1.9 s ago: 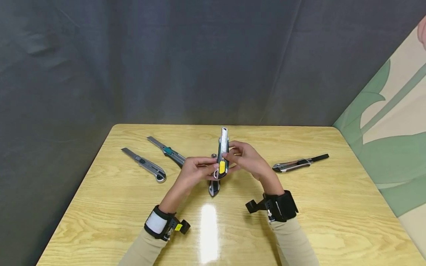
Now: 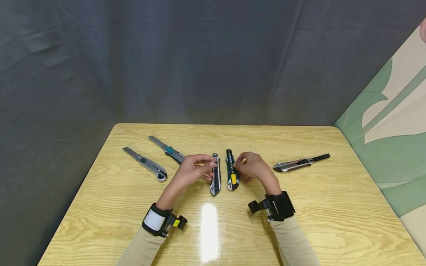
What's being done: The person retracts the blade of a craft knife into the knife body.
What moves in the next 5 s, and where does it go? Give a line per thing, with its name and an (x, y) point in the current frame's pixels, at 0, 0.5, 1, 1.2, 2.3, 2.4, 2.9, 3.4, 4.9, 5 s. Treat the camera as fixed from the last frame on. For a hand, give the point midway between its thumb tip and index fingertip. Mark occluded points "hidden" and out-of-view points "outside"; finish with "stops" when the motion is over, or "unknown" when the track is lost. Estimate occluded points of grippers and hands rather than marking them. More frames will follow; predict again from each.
silver craft knife with black ribbed grip: (296, 165) (296, 165) (296, 165) (287, 167) (298, 162) (298, 161) (291, 159) (271, 156) (233, 157) (232, 157)
left hand: (219, 162) (219, 162) (220, 163) (220, 163) (222, 164) (222, 165) (222, 165) (223, 165) (230, 165) (230, 166)
right hand: (240, 166) (251, 160) (284, 156) (292, 158) (301, 165) (301, 165) (294, 159) (274, 149) (234, 147) (233, 148)

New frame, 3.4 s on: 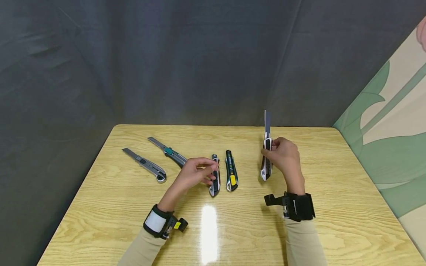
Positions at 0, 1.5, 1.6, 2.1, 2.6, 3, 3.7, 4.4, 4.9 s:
silver craft knife with black ribbed grip: (267, 154) (230, 156) (229, 156) (228, 156) (225, 154) stops
right hand: (273, 149) (233, 148) (232, 148) (232, 145) (230, 142) (231, 143) (230, 146) stops

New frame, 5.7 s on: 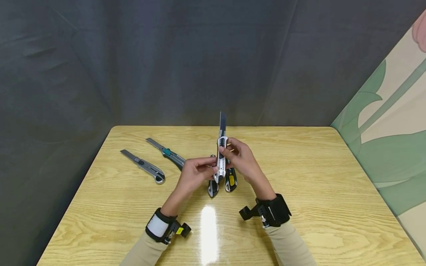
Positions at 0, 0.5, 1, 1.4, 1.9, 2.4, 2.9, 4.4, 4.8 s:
right hand: (224, 147) (225, 150) (222, 149) (222, 150) (220, 152) (220, 151) (221, 154) (218, 153) (217, 152)

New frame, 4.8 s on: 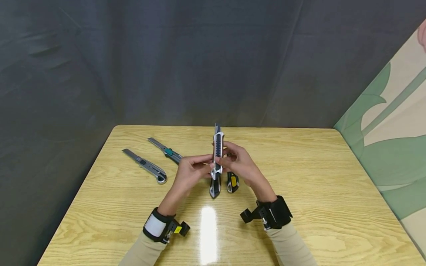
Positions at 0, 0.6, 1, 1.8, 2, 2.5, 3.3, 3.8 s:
silver craft knife with black ribbed grip: (218, 151) (216, 151) (216, 152) (222, 155) (231, 153) (244, 159) (245, 170) (246, 171)
left hand: (219, 160) (218, 159) (218, 159) (222, 162) (222, 162) (214, 158) (210, 156) (207, 153)
right hand: (219, 152) (218, 153) (218, 154) (225, 154) (235, 150) (249, 156) (250, 166) (252, 167)

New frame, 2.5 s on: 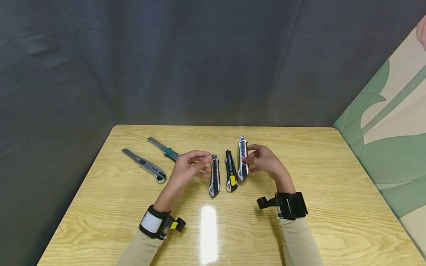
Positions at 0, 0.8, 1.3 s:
silver craft knife with black ribbed grip: (243, 158) (244, 169) (245, 170)
right hand: (248, 155) (249, 165) (251, 166)

